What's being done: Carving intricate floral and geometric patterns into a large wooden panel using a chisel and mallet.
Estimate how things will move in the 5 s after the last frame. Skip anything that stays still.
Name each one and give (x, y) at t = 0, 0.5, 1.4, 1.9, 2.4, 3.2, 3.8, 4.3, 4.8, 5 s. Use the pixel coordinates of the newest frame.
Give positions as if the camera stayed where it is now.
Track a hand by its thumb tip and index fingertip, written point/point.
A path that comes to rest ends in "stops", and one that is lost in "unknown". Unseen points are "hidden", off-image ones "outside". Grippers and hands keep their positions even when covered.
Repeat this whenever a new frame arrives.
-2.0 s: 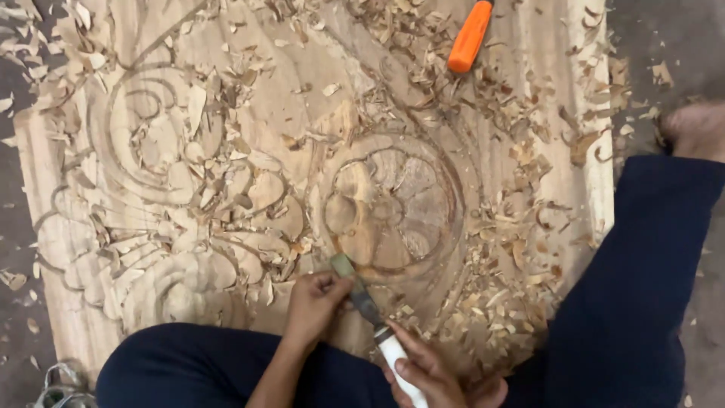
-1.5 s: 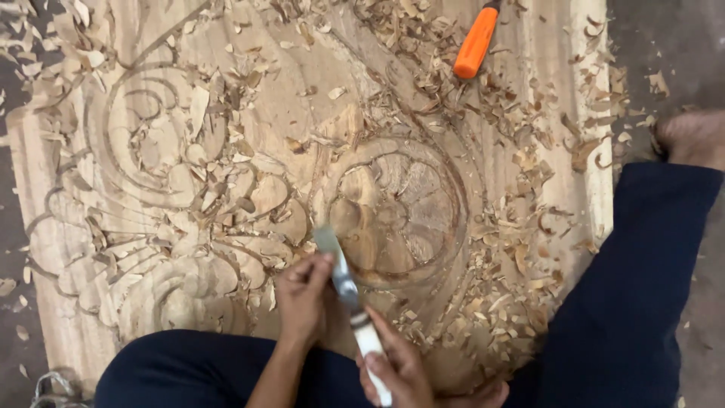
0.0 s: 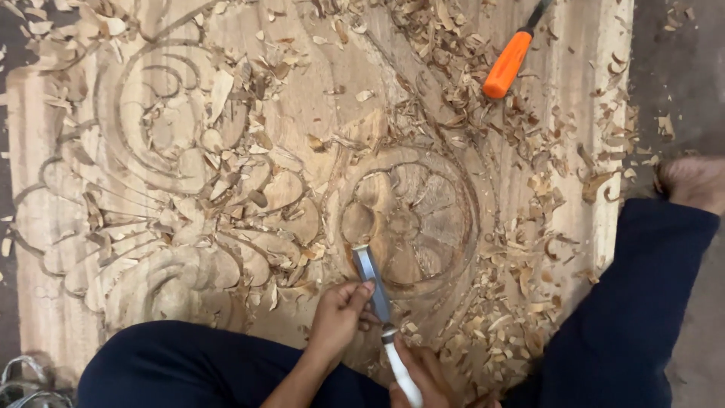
white-handled chisel: (387, 326) (449, 318) (402, 349) (398, 346) (367, 335) (396, 342) (367, 334) (380, 341) (402, 338) (389, 340)
left hand: (369, 286)/(376, 304) (347, 271)/(332, 247) (372, 305)/(373, 321) (365, 300)/(366, 320) (332, 281)/(341, 290) (362, 293)/(367, 307) (345, 277)/(353, 288) (351, 291)/(351, 299) (370, 289)/(368, 304) (363, 286)/(365, 301)
right hand: (396, 382)/(399, 339) (436, 374)/(467, 330) (429, 385)/(420, 353) (425, 381)/(415, 351) (388, 367)/(380, 334) (419, 375)/(406, 346) (382, 372)/(377, 336) (403, 378)/(392, 344) (427, 368)/(410, 341) (410, 374)/(395, 344)

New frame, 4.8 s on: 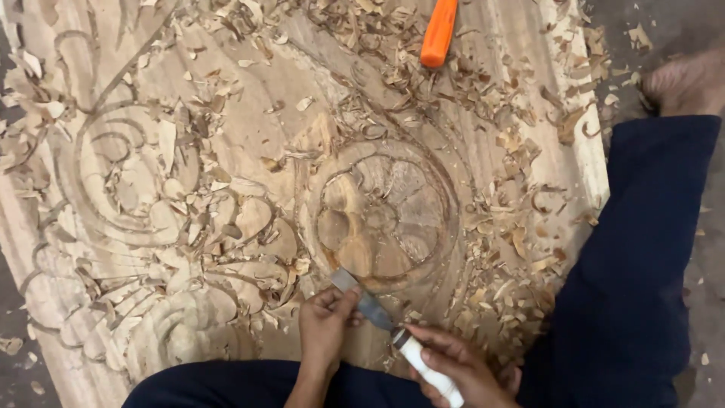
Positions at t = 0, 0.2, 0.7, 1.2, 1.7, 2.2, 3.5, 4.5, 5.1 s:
white-handled chisel: (395, 332) (384, 337) (333, 331) (377, 348) (379, 346) (340, 345) (373, 343) (388, 339) (319, 326)
left hand: (355, 291)/(356, 306) (346, 290)/(351, 304) (324, 265)/(326, 273) (343, 296)/(341, 311) (346, 288)/(345, 302) (333, 275)/(333, 289) (338, 283)/(343, 298) (353, 289)/(349, 308) (317, 263)/(318, 260)
right hand: (424, 356)/(408, 331) (410, 365)/(394, 337) (386, 379)/(378, 342) (404, 374)/(389, 342) (406, 373)/(390, 342) (352, 381)/(350, 344) (392, 375)/(383, 342) (413, 369)/(399, 338) (551, 243)/(533, 222)

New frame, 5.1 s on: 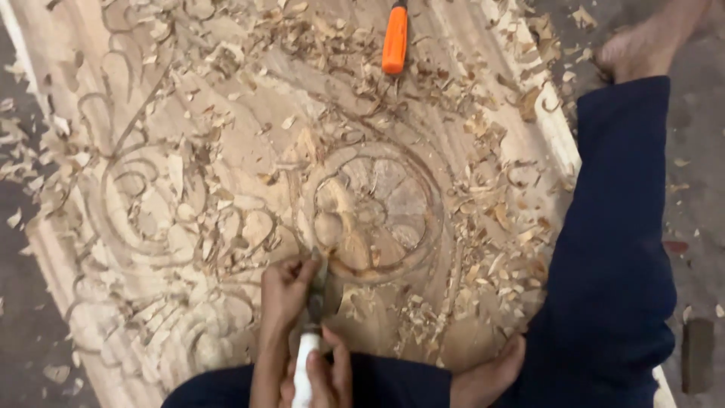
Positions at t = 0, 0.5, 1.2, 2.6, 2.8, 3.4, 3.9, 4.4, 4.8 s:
white-handled chisel: (312, 325) (426, 295) (378, 340) (359, 333) (354, 329) (353, 334) (358, 347) (374, 337) (371, 335)
left hand: (303, 266)/(305, 264) (310, 244)/(306, 239) (347, 302)/(350, 312) (338, 299)/(355, 306) (336, 297)/(352, 298) (336, 295)/(353, 296) (330, 315)/(343, 320) (348, 303)/(354, 318) (347, 298)/(351, 314)
right hand: (521, 226)/(505, 210) (445, 319)/(444, 285) (398, 363)/(382, 333) (362, 374)/(368, 324) (355, 370)/(363, 321) (349, 375)/(359, 322) (371, 379)/(368, 338) (393, 349)/(373, 330) (389, 347)/(367, 326)

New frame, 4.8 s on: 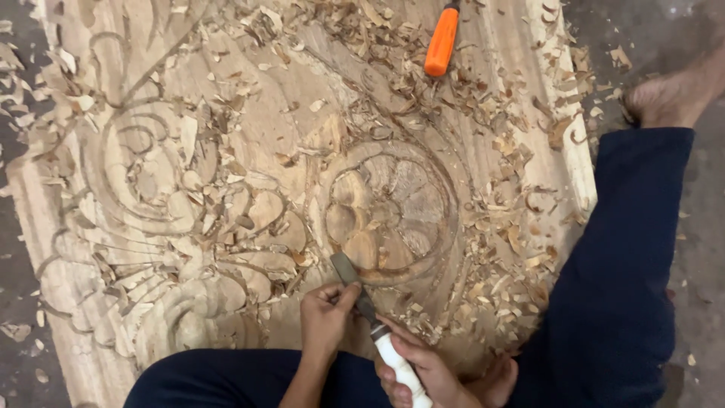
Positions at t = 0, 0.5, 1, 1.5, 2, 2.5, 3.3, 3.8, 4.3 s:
white-handled chisel: (376, 324) (351, 316) (453, 294) (444, 301) (423, 297) (431, 286) (418, 280) (439, 280) (392, 268)
left hand: (355, 284)/(357, 301) (342, 271)/(340, 290) (327, 286)/(320, 256) (381, 328)/(357, 289) (379, 294)/(391, 283) (387, 289)/(401, 279) (381, 286)/(394, 280) (400, 279)/(415, 276) (366, 269)/(379, 260)
right hand: (395, 338)/(372, 315) (360, 343)/(356, 309) (439, 334)/(447, 292) (460, 348)/(460, 306) (455, 322)/(440, 290) (464, 306)/(445, 281) (452, 296)/(438, 273) (474, 296)/(461, 272) (429, 294)/(420, 266)

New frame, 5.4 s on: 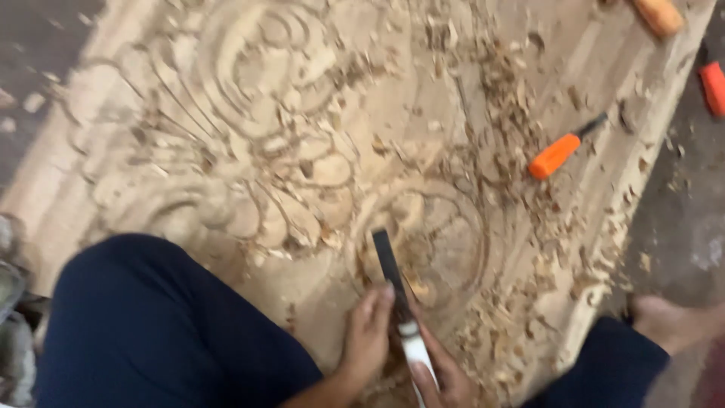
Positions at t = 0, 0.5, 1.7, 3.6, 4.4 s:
white-handled chisel: (406, 321) (400, 341) (392, 342) (375, 337) (375, 342)
left hand: (382, 286)/(397, 297) (385, 319)/(398, 330) (379, 315)/(392, 327) (365, 309)/(378, 321) (364, 316)/(371, 312)
right hand: (417, 372)/(420, 337) (412, 380)/(410, 341) (401, 383)/(403, 343) (586, 365)/(576, 333) (606, 308)/(592, 286)

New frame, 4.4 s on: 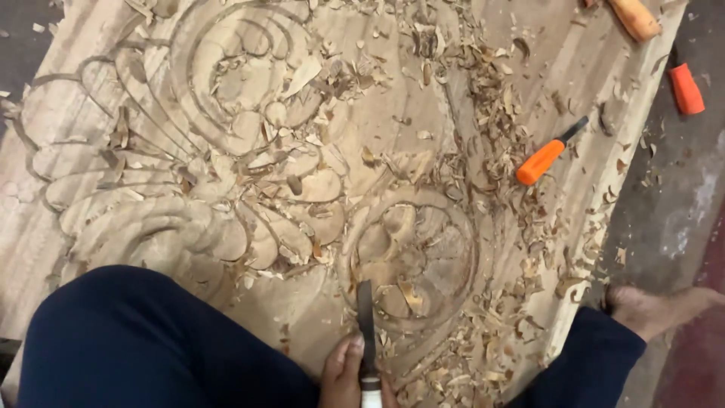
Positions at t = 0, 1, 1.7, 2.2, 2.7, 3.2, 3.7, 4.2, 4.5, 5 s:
white-handled chisel: (369, 365) (402, 329) (359, 354) (406, 381) (390, 393) (408, 397) (406, 389) (377, 384) (387, 398) (364, 387)
left hand: (357, 342)/(363, 335) (391, 299)/(400, 311) (350, 327)/(362, 324) (388, 352)/(390, 355) (367, 367)/(362, 359) (375, 361)/(372, 371) (372, 351)/(371, 361) (354, 338)/(358, 346) (360, 350)/(363, 357) (349, 335)/(357, 337)
right hand: (590, 312)/(576, 288) (566, 320)/(549, 296) (566, 318)/(547, 296) (594, 296)/(566, 273) outside/(387, 400) outside/(416, 398) outside/(411, 392) outside/(381, 392) outside/(388, 401) outside/(365, 387)

